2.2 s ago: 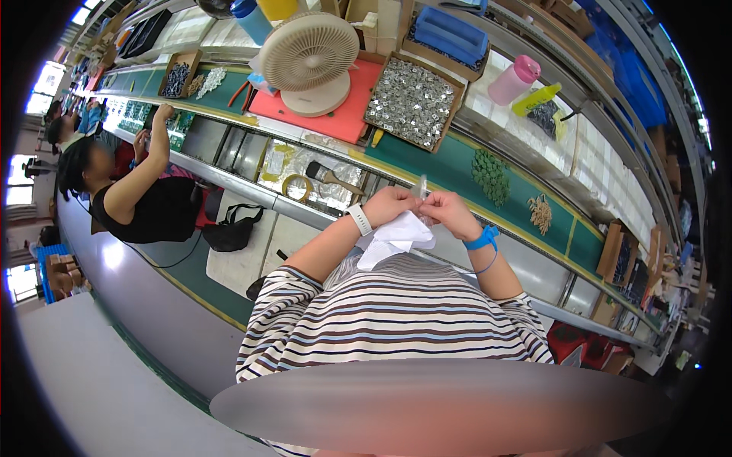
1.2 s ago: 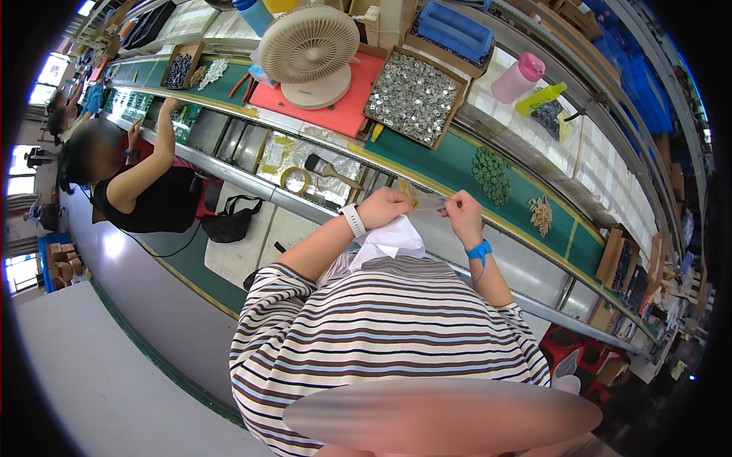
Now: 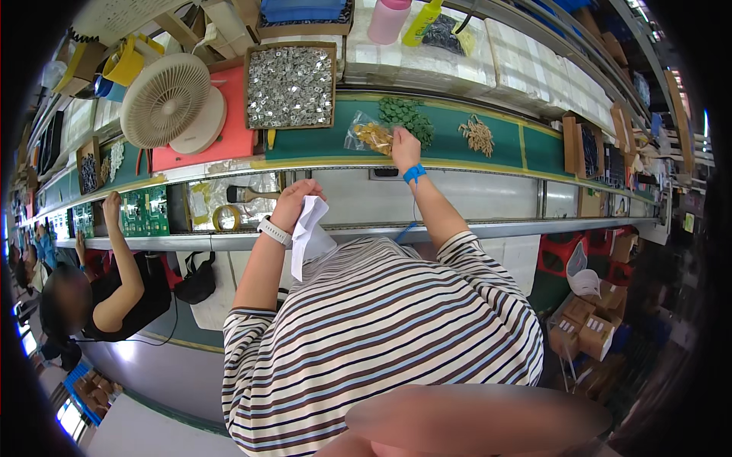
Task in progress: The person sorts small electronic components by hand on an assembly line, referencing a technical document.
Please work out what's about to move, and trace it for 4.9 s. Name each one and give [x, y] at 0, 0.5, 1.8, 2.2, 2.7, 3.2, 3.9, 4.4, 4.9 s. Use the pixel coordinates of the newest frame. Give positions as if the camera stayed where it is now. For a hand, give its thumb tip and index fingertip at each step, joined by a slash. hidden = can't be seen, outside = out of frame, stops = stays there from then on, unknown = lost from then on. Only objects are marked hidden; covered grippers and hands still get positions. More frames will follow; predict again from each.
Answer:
white printed diagram sheet: [309, 234] [307, 239] [341, 228] [295, 256] [221, 278] [216, 245] [322, 142] [407, 136] [443, 183]
small clear plastic bag: [368, 134] [366, 131] [334, 169] [259, 203] [241, 339] [209, 309] [386, 258] [501, 215] [479, 304]
bunch of yellow components: [374, 137] [363, 134] [361, 116] stops
left hand: [310, 181]/[322, 189] [307, 186]/[318, 192] [325, 176]/[302, 145] [258, 221]/[259, 224] [244, 342]/[245, 341] [214, 312]/[219, 312] [350, 179]/[357, 160] [407, 146]/[407, 136] [443, 188]/[444, 176]
right hand: [396, 130]/[397, 128] [385, 113]/[388, 114] [348, 148]/[343, 154] [294, 243]/[289, 234] [226, 250]/[225, 241] [230, 212]/[228, 206] [369, 160]/[363, 154] [498, 222]/[501, 220] [478, 296]/[478, 300]

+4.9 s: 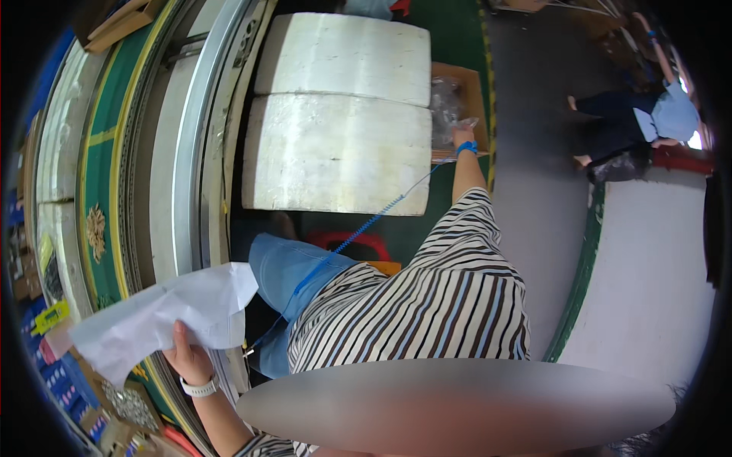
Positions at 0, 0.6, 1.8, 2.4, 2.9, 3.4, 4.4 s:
white printed diagram sheet: [169, 318] [156, 358] [174, 410] [180, 398] [192, 409] [178, 404] [239, 422]
left hand: [174, 327]/[163, 311] [168, 363]/[162, 351] [186, 419]/[184, 407] [188, 420]/[191, 405] [200, 434]/[200, 424] [201, 435]/[199, 421] [209, 441]/[202, 430]
right hand: [453, 125]/[460, 123] [317, 239]/[313, 236] [285, 323]/[283, 319] [175, 383]/[148, 376] [161, 388]/[160, 381] [148, 382]/[147, 375] [167, 408]/[166, 400]

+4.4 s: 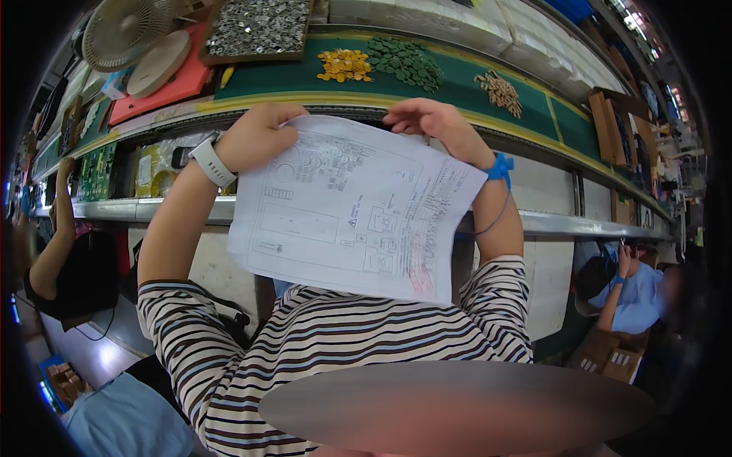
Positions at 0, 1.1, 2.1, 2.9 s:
white printed diagram sheet: [352, 208] [345, 141] [332, 146] [332, 144]
left hand: [291, 138]/[308, 133] [274, 94]/[273, 82] [269, 88]/[263, 73] [268, 89]/[263, 73]
right hand: [419, 121]/[398, 112] [402, 126]/[392, 125] unknown

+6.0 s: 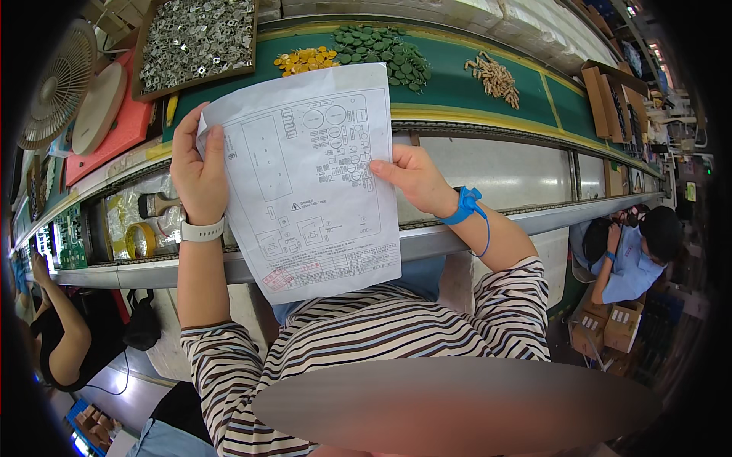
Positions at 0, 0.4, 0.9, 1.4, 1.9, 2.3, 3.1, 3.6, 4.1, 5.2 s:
white printed diagram sheet: [308, 183] [309, 186] [317, 180] [316, 182] [316, 167] [316, 166] [325, 164] [338, 149] stops
left hand: [218, 129]/[207, 106] [201, 137]/[185, 117] outside [237, 321]/[205, 266] [261, 258]/[207, 233] [268, 259]/[214, 232] [106, 244]/[80, 246] [93, 246]/[78, 250] stops

